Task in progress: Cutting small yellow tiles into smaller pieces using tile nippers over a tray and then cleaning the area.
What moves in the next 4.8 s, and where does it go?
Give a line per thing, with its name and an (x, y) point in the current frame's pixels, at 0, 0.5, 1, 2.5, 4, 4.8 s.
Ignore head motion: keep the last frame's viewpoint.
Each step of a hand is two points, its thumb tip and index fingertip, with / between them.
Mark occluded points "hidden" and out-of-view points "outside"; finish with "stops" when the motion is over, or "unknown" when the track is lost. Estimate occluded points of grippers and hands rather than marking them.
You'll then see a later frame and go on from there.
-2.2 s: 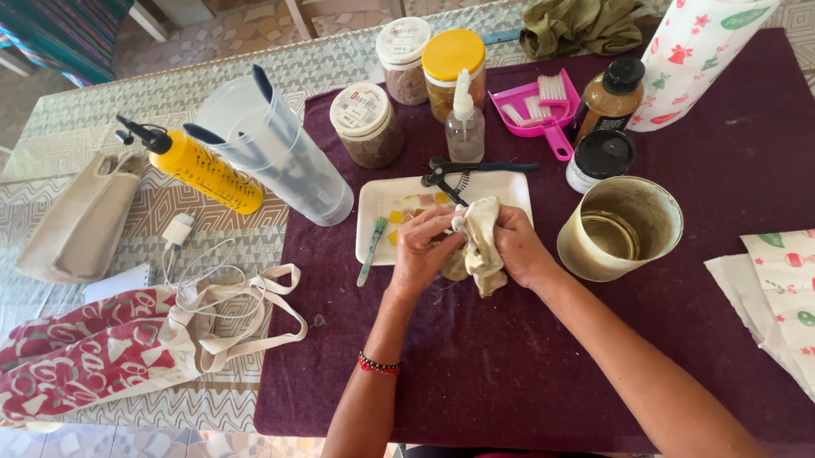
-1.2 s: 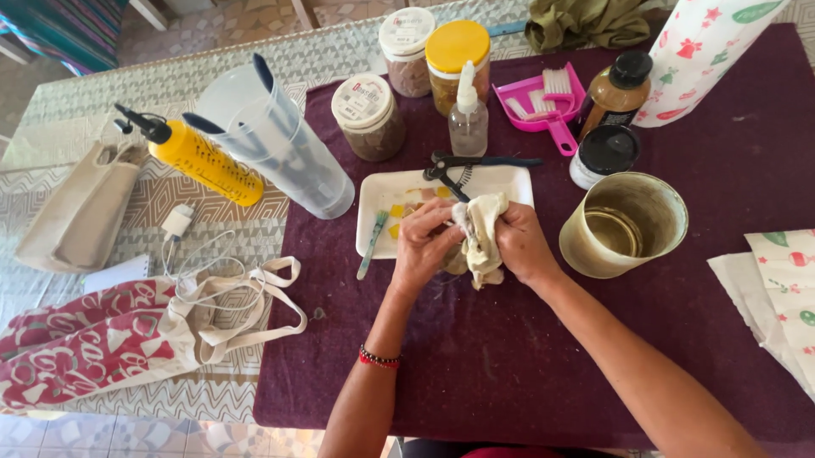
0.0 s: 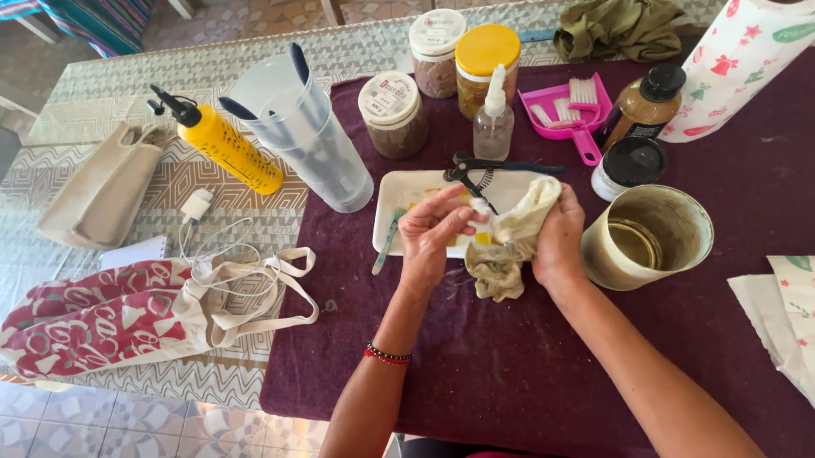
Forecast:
cream cloth rag: (509, 239) (506, 240) (501, 228) (500, 237) (492, 239) (485, 243)
left hand: (468, 214)/(461, 185) (464, 209)/(462, 182) (483, 214)/(480, 200) (473, 204)/(475, 200) (488, 213)/(485, 202) (475, 206)/(485, 202)
right hand: (546, 186)/(535, 189) (545, 184)/(536, 189) (488, 218)/(501, 184) (500, 209)/(516, 197) (496, 210)/(495, 215) (485, 224)/(486, 224)

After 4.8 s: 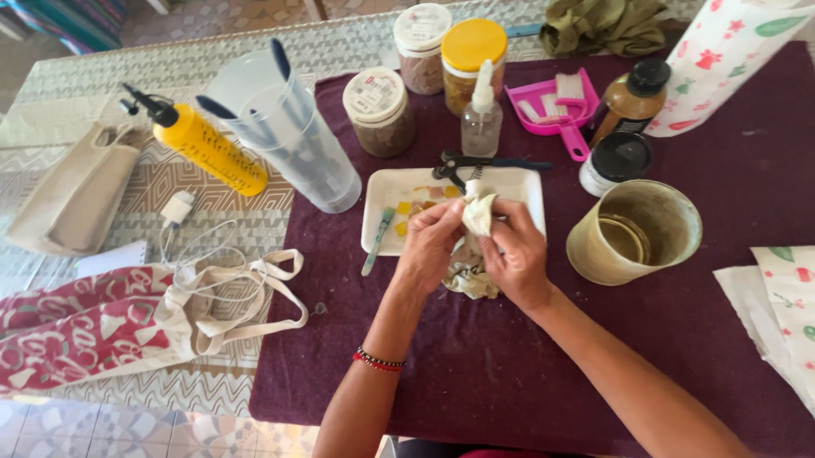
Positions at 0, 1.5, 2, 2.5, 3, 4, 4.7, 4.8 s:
cream cloth rag: (474, 242) (484, 229) (476, 240) (479, 246) (491, 229) (489, 236) stops
small yellow tile piece: hidden (466, 203) (467, 203) (468, 203) (469, 203) (472, 209) (482, 214) (483, 215)
left hand: (463, 204)/(473, 200) (459, 206)/(459, 192) (461, 208)/(459, 202) (472, 221)/(465, 216) (468, 211)/(465, 188) (470, 217)/(464, 202) (484, 228)/(464, 195) (476, 223)/(453, 188)
right hand: (473, 222)/(475, 222) (500, 202)/(501, 200) (477, 216)/(474, 206) (480, 214)/(475, 216) (513, 187)/(509, 185) (511, 192)/(504, 192) (498, 206)/(495, 213) (499, 200)/(494, 203)

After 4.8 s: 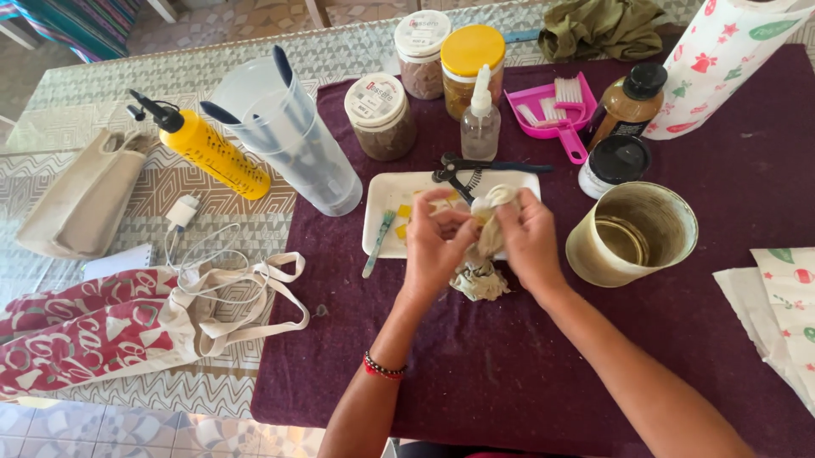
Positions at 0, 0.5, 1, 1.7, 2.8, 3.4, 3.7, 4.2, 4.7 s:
cream cloth rag: (486, 244) (477, 257) (474, 254) (487, 246) (484, 266) stops
small yellow tile piece: (481, 218) (474, 219) (466, 220) (452, 199) (459, 202) hidden hidden hidden hidden
clear spray bottle: (480, 127) (480, 127) (480, 127) (480, 127) (480, 127) (531, 102) (541, 94) stops
clear jar of yellow tiles: (469, 88) (469, 88) (469, 88) (469, 88) (469, 88) (469, 88) (469, 88) (484, 90) (454, 135)
yellow jar lid: (472, 50) (472, 50) (472, 50) (472, 50) (472, 50) (472, 50) (472, 50) (488, 60) (452, 96)
left hand: (474, 225)/(451, 191) (468, 225)/(449, 195) (464, 223)/(434, 190) (451, 207)/(431, 175) (463, 209)/(443, 183) (526, 147)/(510, 123) (516, 150)/(517, 120) (499, 92)/(499, 21) (470, 135)/(439, 83)
right hand: (497, 203)/(492, 206) (471, 214)/(468, 219) (465, 218)/(467, 220) (502, 196)/(496, 204) (458, 195)/(460, 195) (529, 143)/(524, 136) (525, 139)/(529, 134) (499, 145)/(503, 142) (476, 81)/(460, 83)

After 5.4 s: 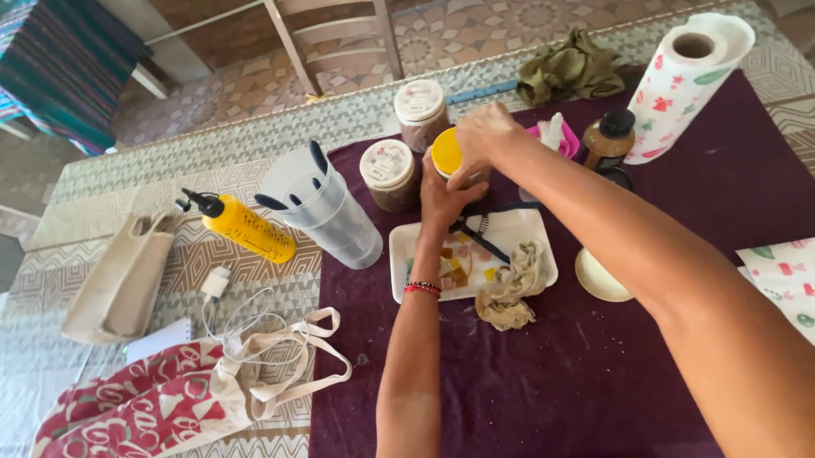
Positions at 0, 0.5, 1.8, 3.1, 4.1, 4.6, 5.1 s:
left hand: (488, 183)/(437, 141) (490, 184)/(443, 141) (491, 187)/(445, 148) (496, 200)/(420, 147) (502, 184)/(446, 142) (499, 182)/(441, 143) (496, 182)/(440, 139)
right hand: (447, 191)/(472, 140) (452, 190)/(469, 144) (440, 188)/(471, 134) (476, 190)/(460, 134) (447, 127)/(474, 124) (443, 134)/(455, 134) (447, 129)/(457, 131)

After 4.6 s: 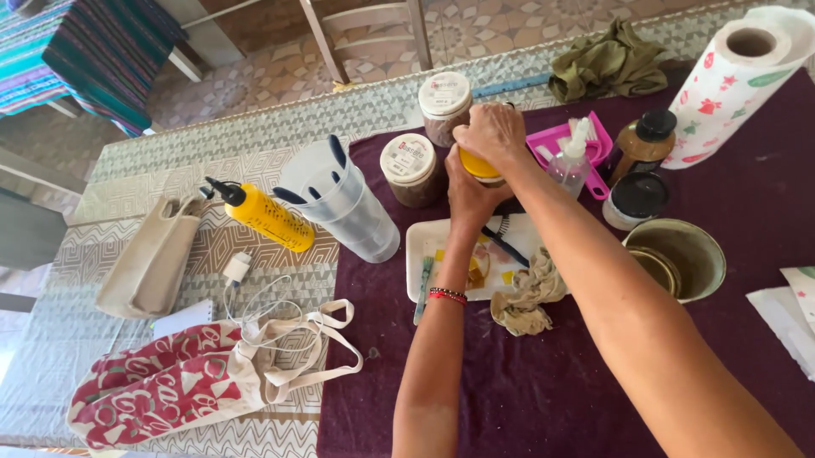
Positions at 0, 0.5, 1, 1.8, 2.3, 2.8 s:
clear jar of yellow tiles: (490, 182) (489, 182) (476, 162) (492, 173) (482, 189) (479, 185)
yellow jar lid: (485, 158) (485, 157) (486, 166) (520, 242) stops
left hand: (518, 181)/(460, 138) (514, 181)/(458, 133) (506, 185)/(473, 139) (505, 194)/(488, 164) (484, 214)/(492, 205) (479, 219)/(491, 215)
right hand: (462, 128)/(475, 128) (466, 123)/(477, 125) (510, 105)/(504, 133) (531, 220)/(525, 207) (522, 178)/(514, 169) (471, 184)/(462, 177)

